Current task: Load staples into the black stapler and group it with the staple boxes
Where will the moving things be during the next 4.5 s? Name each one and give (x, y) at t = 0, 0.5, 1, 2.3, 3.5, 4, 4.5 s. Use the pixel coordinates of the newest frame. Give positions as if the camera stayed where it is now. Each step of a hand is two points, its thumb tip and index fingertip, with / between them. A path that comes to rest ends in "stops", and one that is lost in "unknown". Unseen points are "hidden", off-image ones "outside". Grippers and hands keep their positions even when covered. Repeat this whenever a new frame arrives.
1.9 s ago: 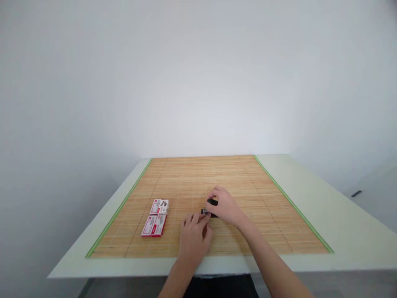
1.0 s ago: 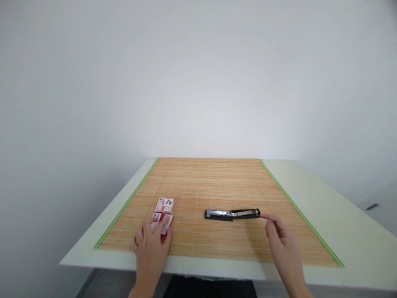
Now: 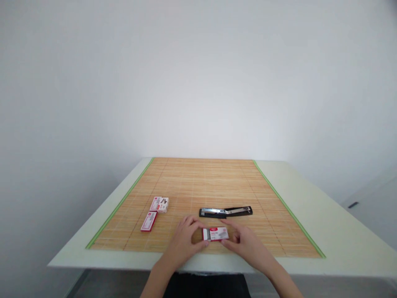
black stapler: (225, 213) (225, 213) (225, 213) (226, 212) (226, 219) (227, 218) (207, 218)
left hand: (207, 244)/(207, 230) (204, 241)/(204, 230) (203, 243)/(203, 231) (206, 219)/(205, 208) (210, 228)/(209, 219) stops
right hand: (225, 240)/(223, 222) (216, 232)/(214, 232) (217, 227)/(217, 230) (220, 231)/(220, 231) (218, 221)/(216, 222) (251, 211)/(246, 207) (204, 223)/(206, 218)

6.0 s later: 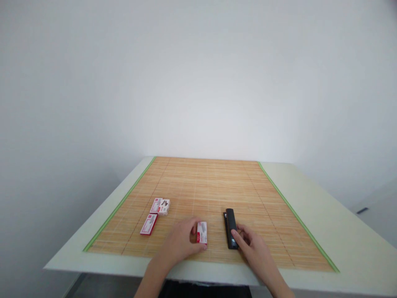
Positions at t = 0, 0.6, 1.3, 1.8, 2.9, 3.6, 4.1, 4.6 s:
black stapler: (231, 228) (219, 225) stops
red and white staple box: (202, 233) (210, 232) (210, 232) (210, 232) hidden hidden hidden hidden
red and white staple box: (156, 206) (156, 206) (155, 205) (188, 209) (210, 231) (210, 231) hidden hidden
red and white staple box: (149, 224) (149, 224) (149, 224) (149, 224) (149, 224) (174, 222) (209, 229) (211, 229)
left hand: (205, 248)/(203, 226) (214, 247)/(212, 224) (161, 211)/(160, 196) (194, 217)/(188, 202) (209, 252)/(201, 211) (175, 232)/(173, 215) (213, 244)/(208, 224) (190, 210)/(188, 209)
right hand: (234, 231)/(232, 231) (220, 228)/(219, 229) (230, 227)/(225, 222) (227, 229)/(224, 223) (226, 231)/(223, 223) (224, 232)/(222, 224) (223, 232)/(221, 225) (229, 231)/(227, 220)

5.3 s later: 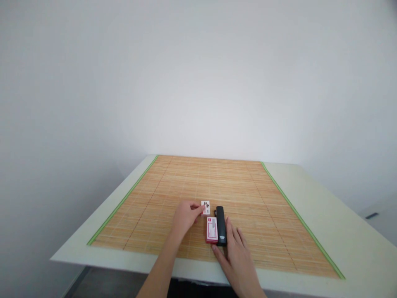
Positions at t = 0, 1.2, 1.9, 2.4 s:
black stapler: (221, 225) (222, 224) (273, 224) (277, 225)
red and white staple box: (212, 228) (214, 229) (266, 228) (272, 231)
small white staple box with a black picture: (205, 208) (213, 211) (259, 212) (264, 214)
left hand: (204, 205)/(202, 211) (215, 226)/(209, 214) (272, 237)/(261, 213) (270, 234)/(270, 214)
right hand: (216, 245)/(228, 220) (218, 246)/(222, 223) (273, 246)/(271, 226) (277, 246)/(276, 226)

